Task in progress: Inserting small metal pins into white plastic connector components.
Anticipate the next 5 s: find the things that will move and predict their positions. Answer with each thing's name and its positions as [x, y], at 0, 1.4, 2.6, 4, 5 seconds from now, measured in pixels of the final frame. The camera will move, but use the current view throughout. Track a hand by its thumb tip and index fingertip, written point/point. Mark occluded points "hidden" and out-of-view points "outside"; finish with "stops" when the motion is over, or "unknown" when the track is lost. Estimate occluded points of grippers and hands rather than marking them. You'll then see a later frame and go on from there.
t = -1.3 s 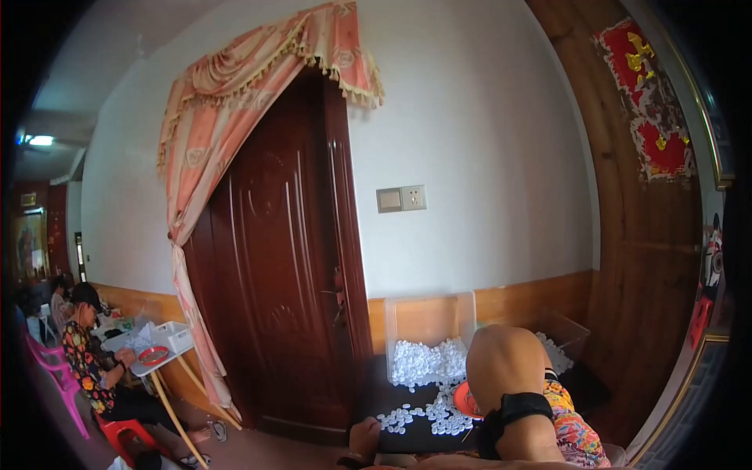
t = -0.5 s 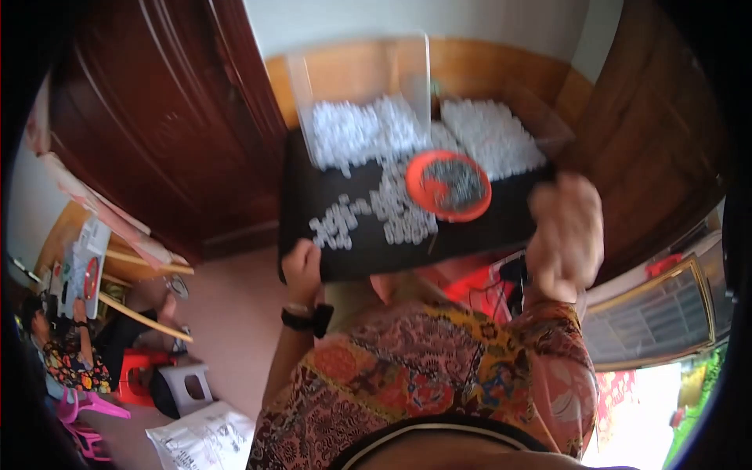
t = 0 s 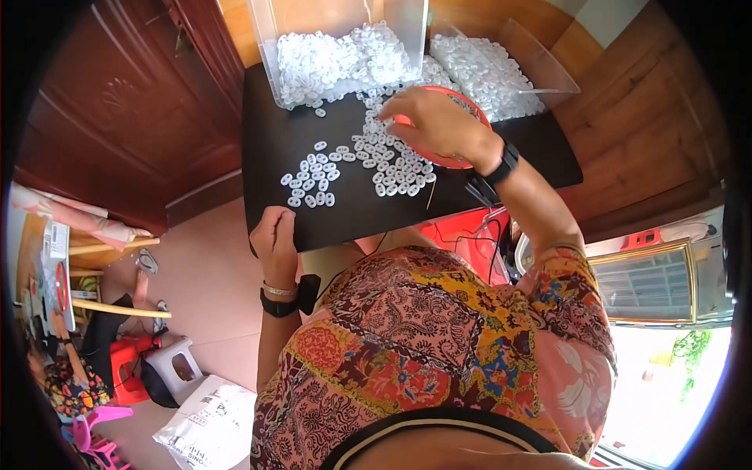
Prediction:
left hand: [286, 213]/[291, 217] [297, 177]/[305, 189] [322, 133]/[325, 143] unknown
right hand: [393, 125]/[386, 112] [355, 133]/[354, 129] [327, 121]/[325, 117] [432, 117]/[427, 114] [433, 124]/[428, 123]

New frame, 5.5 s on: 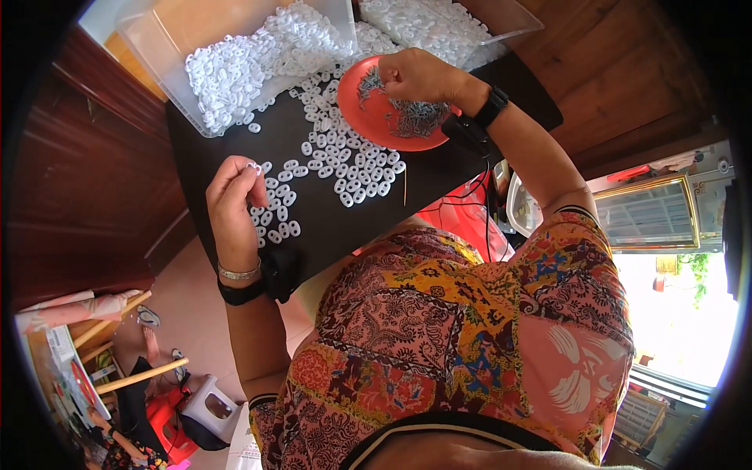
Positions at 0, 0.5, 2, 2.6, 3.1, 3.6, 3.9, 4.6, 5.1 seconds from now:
white oval connector base: [255, 167] hidden [286, 217] [289, 219] [293, 226] [277, 231] stops
right hand: [391, 87]/[393, 82] [393, 83]/[386, 77] [302, 189]/[294, 193] [291, 206]/[293, 212] [293, 220]/[298, 215] [276, 154]/[271, 147] [271, 164]/[263, 159] [262, 157]/[256, 150] [279, 152]/[275, 148]

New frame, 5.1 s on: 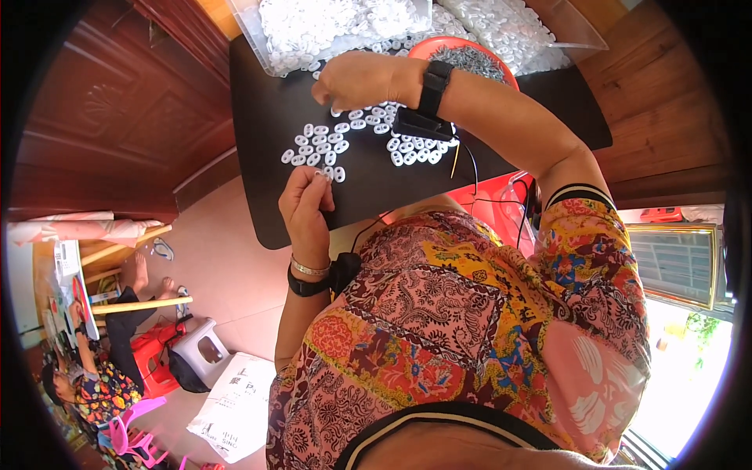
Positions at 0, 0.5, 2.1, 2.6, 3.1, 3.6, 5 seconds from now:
white oval connector cap: hidden hidden [299, 119] [301, 111] [316, 149] [324, 142] [325, 154]
right hand: [339, 102]/[336, 98] [338, 111]/[339, 100] [306, 115]/[299, 113] [308, 109]/[300, 106] [320, 138]/[317, 141] [335, 136]/[328, 137] [337, 154]/[332, 150]

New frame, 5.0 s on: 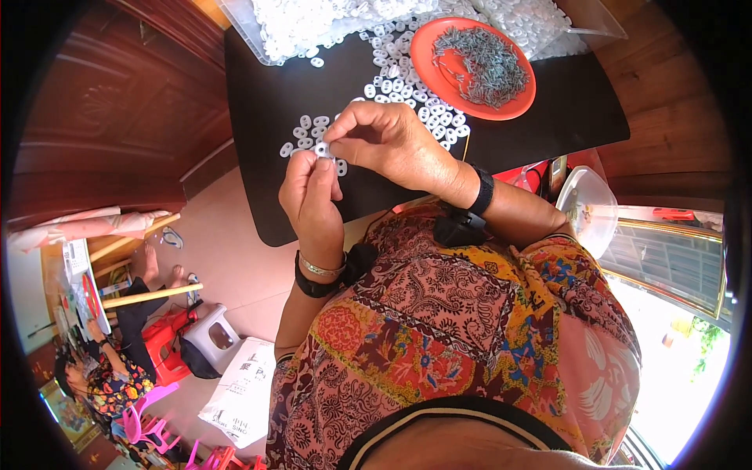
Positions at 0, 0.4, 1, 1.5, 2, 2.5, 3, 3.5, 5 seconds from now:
white oval connector base: [324, 159] [324, 153] [346, 158] [348, 159] [352, 165] [346, 172] hidden hidden hidden
white oval connector cap: [323, 149] [324, 146] [346, 149] [347, 153] [352, 162] [346, 170] hidden hidden hidden
left hand: [324, 161]/[331, 172] [321, 153]/[333, 157] [330, 147]/[352, 153] [330, 153]/[347, 166] [335, 160]/[350, 179] [328, 168]/[346, 184] [309, 176]/[327, 187] [313, 180]/[329, 194] [335, 179]/[345, 187]
right hand: [336, 149]/[330, 145] [336, 169]/[327, 148] [351, 173]/[348, 146] [350, 171]/[338, 149] [354, 178]/[343, 156] [355, 180]/[348, 160] outside [381, 75]/[377, 70] [353, 175]/[352, 166]

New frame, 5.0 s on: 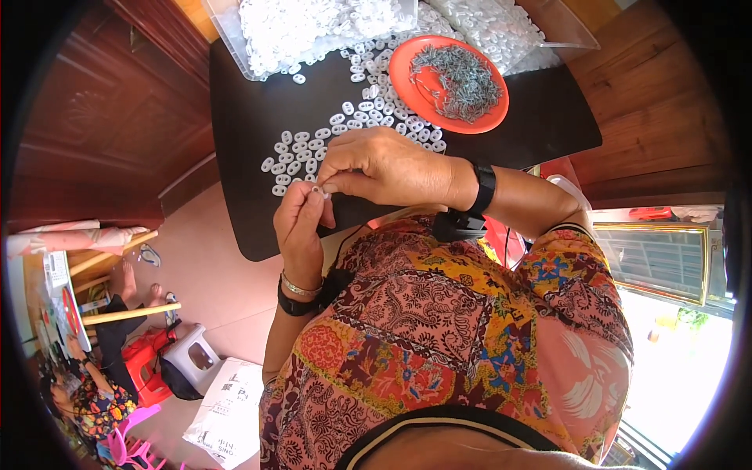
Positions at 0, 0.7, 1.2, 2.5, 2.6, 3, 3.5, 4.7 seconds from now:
white oval connector base: [320, 192] [320, 195] [321, 189] [333, 170] [334, 173] [327, 187] [299, 180] [315, 161]
small metal pin: hidden hidden hidden [335, 163] [335, 168] [318, 171] [300, 174] [316, 155]
white oval connector cap: [337, 119] [337, 119] [337, 119] [337, 119] [337, 119] [337, 119] [338, 117] [322, 145]
left hand: [316, 193]/[325, 201] [318, 197]/[323, 206] [320, 192]/[324, 201] [332, 174]/[332, 185] [333, 176]/[333, 187] [327, 189]/[333, 199] [296, 182]/[303, 193] [311, 163]/[322, 172]
right hand: [334, 188]/[333, 179] [425, 71]/[424, 66] [423, 74]/[429, 74] [337, 158]/[336, 165] [338, 164]/[339, 168] [336, 179]/[337, 170] [344, 112]/[337, 106] [329, 136]/[324, 143]

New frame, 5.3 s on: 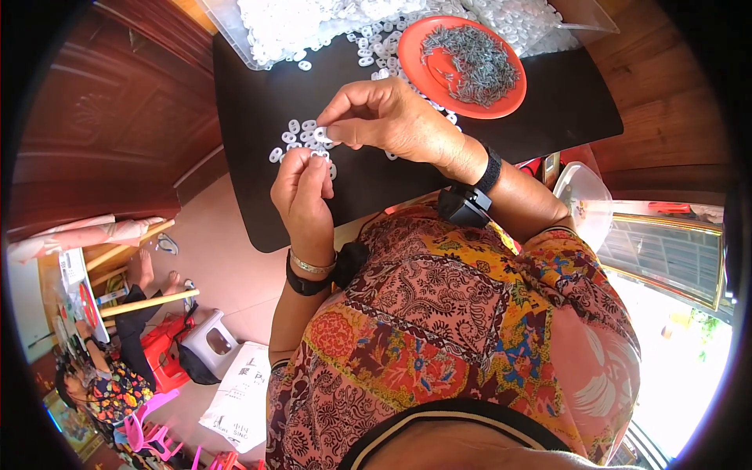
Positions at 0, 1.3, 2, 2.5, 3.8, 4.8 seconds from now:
white oval connector base: [320, 154] [324, 157] [325, 152] [336, 160] [341, 172] [340, 171]
white oval connector cap: [323, 135] [326, 140] [325, 144] [336, 151] [341, 168] [339, 164]
left hand: [318, 157]/[325, 169] [321, 162]/[329, 171] [321, 154]/[335, 160] [317, 150]/[338, 156] [324, 164]/[340, 183] [320, 164]/[338, 174]
right hand: [331, 135]/[324, 129] [332, 140]/[327, 136] [338, 161]/[329, 144] [344, 169]/[334, 146] [341, 182]/[333, 164] [345, 186]/[332, 157]

